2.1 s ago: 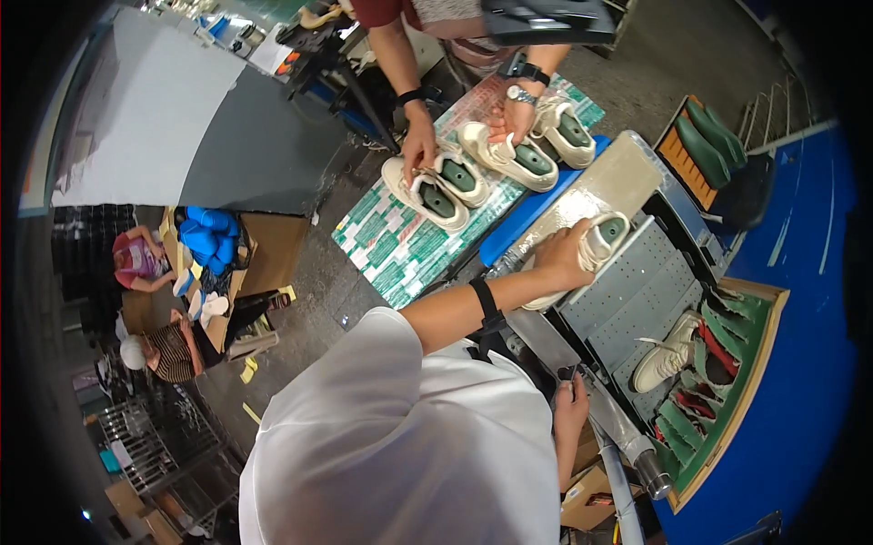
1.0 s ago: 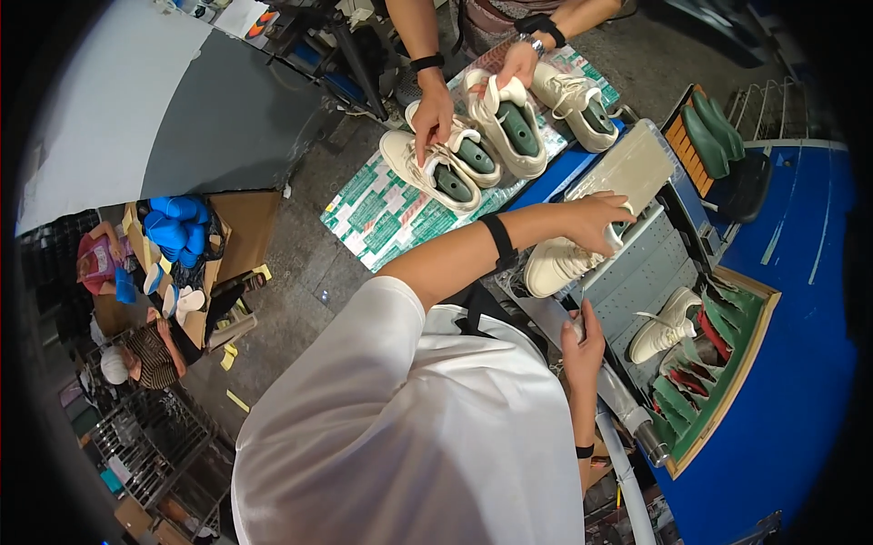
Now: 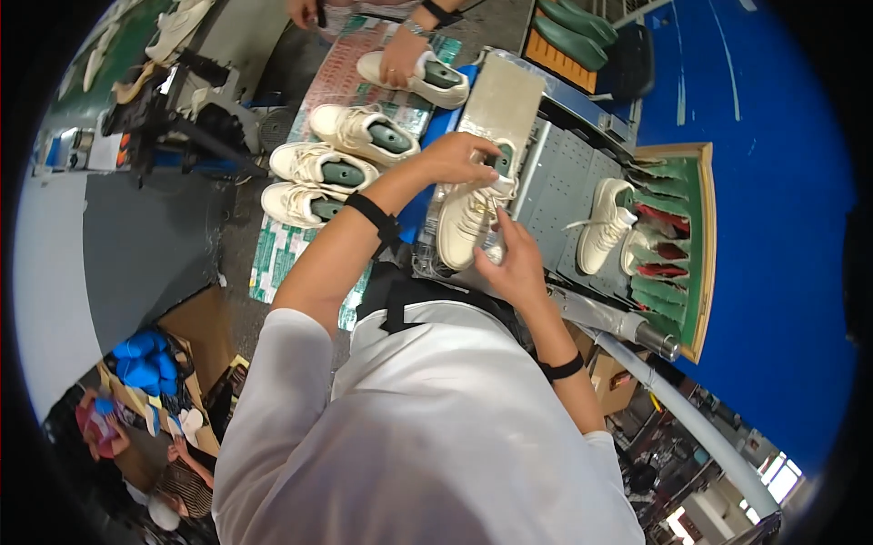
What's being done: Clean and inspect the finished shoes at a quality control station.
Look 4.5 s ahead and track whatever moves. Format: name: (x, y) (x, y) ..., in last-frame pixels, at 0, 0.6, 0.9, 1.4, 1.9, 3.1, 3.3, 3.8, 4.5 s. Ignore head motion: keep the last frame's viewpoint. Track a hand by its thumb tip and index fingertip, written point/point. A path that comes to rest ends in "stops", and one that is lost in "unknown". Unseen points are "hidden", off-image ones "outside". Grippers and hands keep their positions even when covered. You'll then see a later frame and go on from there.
small white-handled lace pick: (495, 249) (450, 255) (503, 245) (514, 276) (509, 289) (517, 300) (491, 257) (490, 252) (486, 272)
left hand: (491, 181)/(497, 152) (501, 183)/(512, 149) (510, 189)/(509, 145) (506, 184)/(506, 148) (506, 183)/(507, 148) (515, 184)/(510, 145) (512, 194)/(509, 146) (503, 202)/(511, 151) (500, 199)/(503, 149)
right hand: (480, 252)/(503, 210) (437, 271)/(431, 235) (492, 247)/(517, 213) (505, 275)/(528, 238) (497, 291)/(520, 251) (502, 303)/(520, 262) (479, 261)/(500, 217) (478, 252)/(497, 215) (474, 275)/(479, 238)

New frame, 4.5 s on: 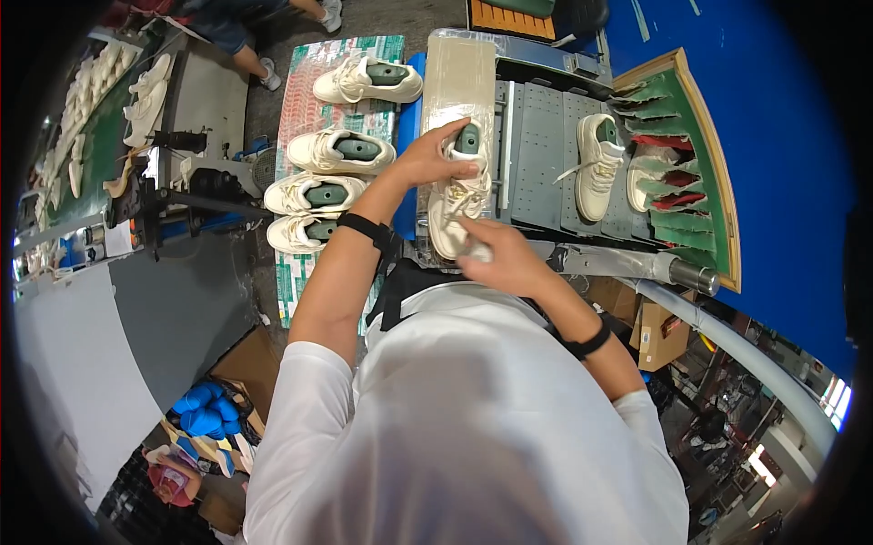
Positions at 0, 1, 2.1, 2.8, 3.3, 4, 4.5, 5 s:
cream sneaker with green last: (458, 193) (432, 155) (340, 117) stops
cream sneaker with green last: (597, 168) (597, 168) (608, 166) (483, 184) (470, 191) stops
small white-handled lace pick: (476, 249) (527, 264) (557, 301) (548, 253) (475, 224) (499, 220) (514, 244) (498, 250)
left hand: (475, 173)/(465, 123) (450, 158)/(417, 135) (612, 190)/(588, 153) (483, 185)/(457, 159) (436, 138)/(419, 110) (488, 165)/(461, 108) (488, 159)/(462, 118) (488, 160)/(465, 121)
right hand: (464, 255)/(461, 218) (514, 267)/(519, 248) (545, 303)/(559, 281) (538, 263)/(542, 232) (467, 230)/(472, 179) (483, 224)/(497, 183) (498, 249)/(513, 207) (490, 253)/(503, 208)

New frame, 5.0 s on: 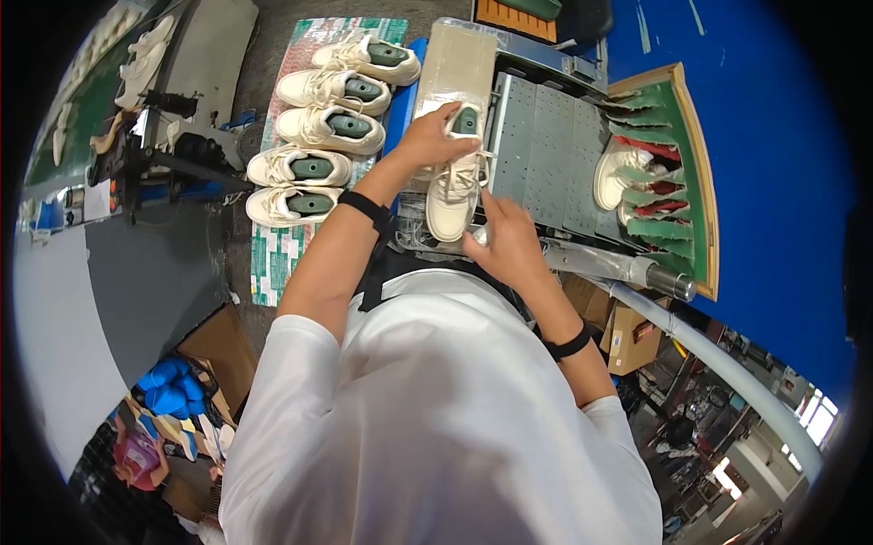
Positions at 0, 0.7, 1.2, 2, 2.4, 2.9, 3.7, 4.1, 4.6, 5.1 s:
cream sneaker with green last: (456, 174) (454, 170) (453, 171) (442, 170) (422, 190) (294, 293) hidden hidden (285, 283) (285, 283)
cream sneaker with green last: (618, 176) (618, 176) (618, 176) (618, 176) (618, 176) (618, 176) (585, 157) (559, 144) (455, 168) (460, 173)
small white-handled lace pick: (480, 234) (460, 219) (487, 227) (507, 258) (504, 260) (488, 255) (573, 287) (581, 291) (523, 239) (511, 212)
left hand: (477, 146)/(457, 107) (480, 153)/(457, 113) (479, 150)/(455, 107) (479, 166)/(458, 114) (449, 177)/(427, 136) (310, 292)/(317, 263) (597, 171)/(586, 134) (570, 149)/(561, 134) (471, 176)/(434, 157) (477, 159)/(458, 161)
right hand: (471, 236)/(488, 192) (450, 220)/(464, 177) (468, 241)/(470, 201) (496, 265)/(503, 238) (490, 266)/(498, 238) (477, 262)/(481, 235) (564, 289)/(575, 269) (574, 293)/(581, 275) (512, 246)/(516, 218) (496, 215)/(509, 195)

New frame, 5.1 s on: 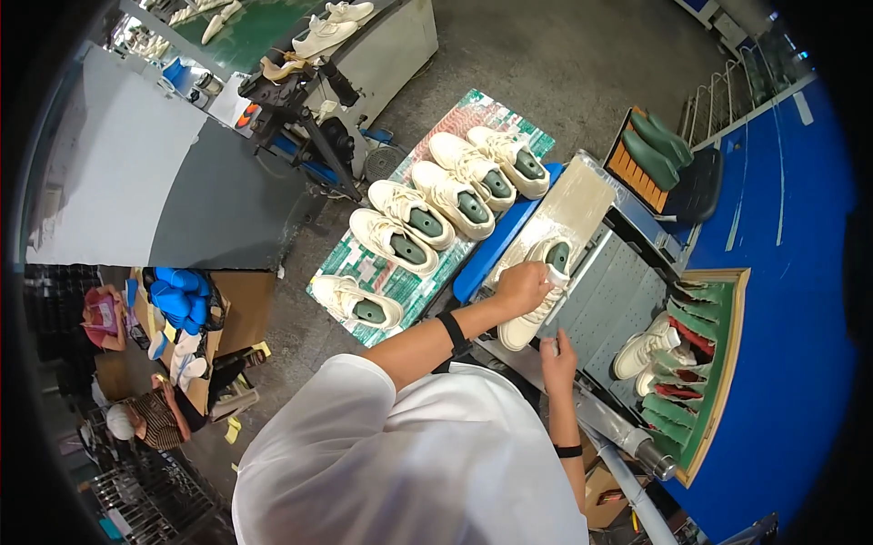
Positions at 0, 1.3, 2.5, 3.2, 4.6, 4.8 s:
cream sneaker with green last: (535, 293) (535, 293) (530, 291) (530, 291) (514, 283) (513, 286)
small white-handled lace pick: (557, 343) (537, 319) (549, 371) (533, 351) (517, 329) (521, 338)
left hand: (553, 288)/(538, 282) (548, 279)/(564, 242) (551, 275)/(560, 238) (548, 277)/(562, 238) (534, 295)/(536, 249) (534, 291)/(536, 249)
right hand: (544, 340)/(562, 328) (519, 320)/(541, 295) (533, 373)/(560, 344) (527, 348)/(556, 319) (514, 327)/(509, 314) (528, 336)/(520, 327)

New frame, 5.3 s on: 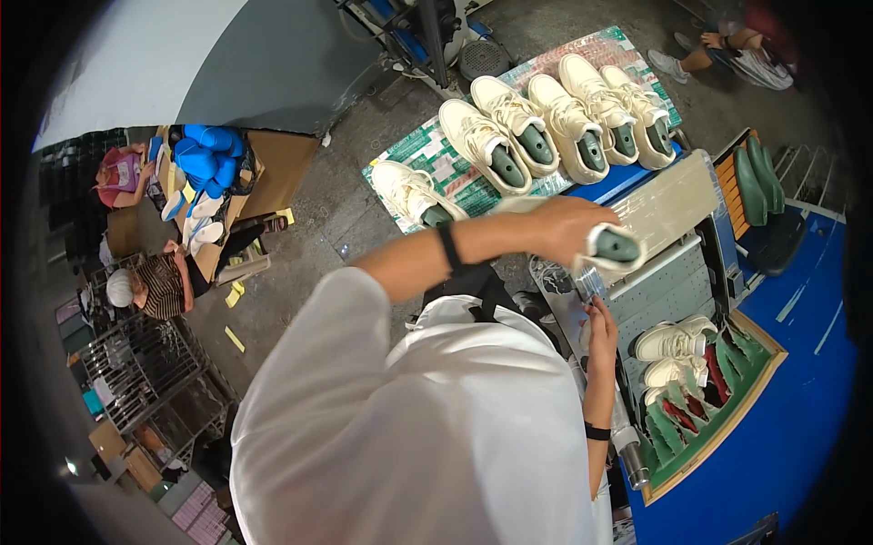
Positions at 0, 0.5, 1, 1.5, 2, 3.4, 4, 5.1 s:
cream sneaker with green last: (573, 236) (487, 187) (490, 190) (466, 187) stops
cream sneaker with green last: (674, 339) (674, 339) (674, 339) (674, 339) (674, 332) (619, 262) (622, 261) (614, 271)
small white-handled lace pick: (589, 313) (577, 301) (572, 305) (571, 327) (556, 394) (598, 324) (585, 289) (603, 315)
left hand: (582, 267)/(613, 228) (440, 219)/(482, 204) (447, 217)/(491, 199) (456, 205)/(475, 192) (657, 353)/(677, 314) (601, 203)/(598, 204) (640, 254)/(650, 216) (640, 259)/(649, 211)
right hand: (595, 309)/(593, 298) (573, 305)/(578, 294) (571, 309)/(574, 299) (569, 332)/(573, 317) (566, 389)/(568, 373) (608, 314)/(612, 300) (578, 288)/(587, 263) (596, 310)/(634, 290)

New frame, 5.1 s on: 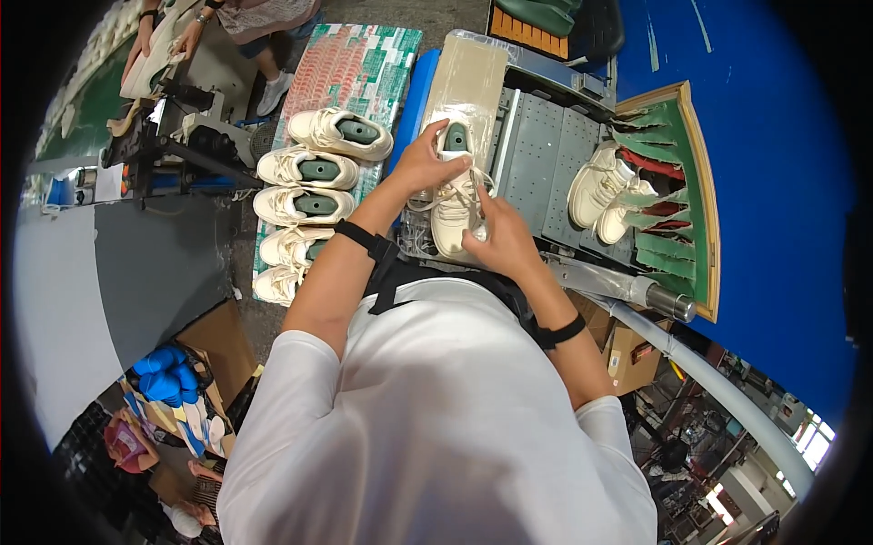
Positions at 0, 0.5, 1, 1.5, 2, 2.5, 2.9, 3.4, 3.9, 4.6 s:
cream sneaker with green last: (456, 191) (454, 185) (440, 183) (420, 168) (387, 55) (346, 62) (354, 57) stops
cream sneaker with green last: (599, 187) (599, 187) (599, 187) (599, 187) (599, 187) (599, 187) (599, 187) (578, 171) (475, 188) (469, 192)
small white-handled lace pick: (479, 230) (454, 234) (487, 201) (471, 216) (501, 261) (501, 271) (498, 262) (554, 300) (525, 244) (476, 232)
left hand: (469, 160)/(445, 121) (473, 164)/(448, 124) (434, 156)/(420, 125) (431, 156)/(411, 138) (403, 61)/(397, 37) (353, 74)/(361, 49) (450, 83)/(456, 53) (586, 183)/(573, 143) (491, 201)/(456, 163) (491, 171)/(487, 125)
right hand: (468, 233)/(484, 187) (451, 236)/(457, 189) (481, 202)/(488, 185) (469, 216)/(470, 207) (496, 249)/(502, 243) (492, 271)/(501, 258) (490, 265)/(500, 247) (556, 304)/(547, 293) (516, 255)/(519, 227) (466, 240)/(484, 188)

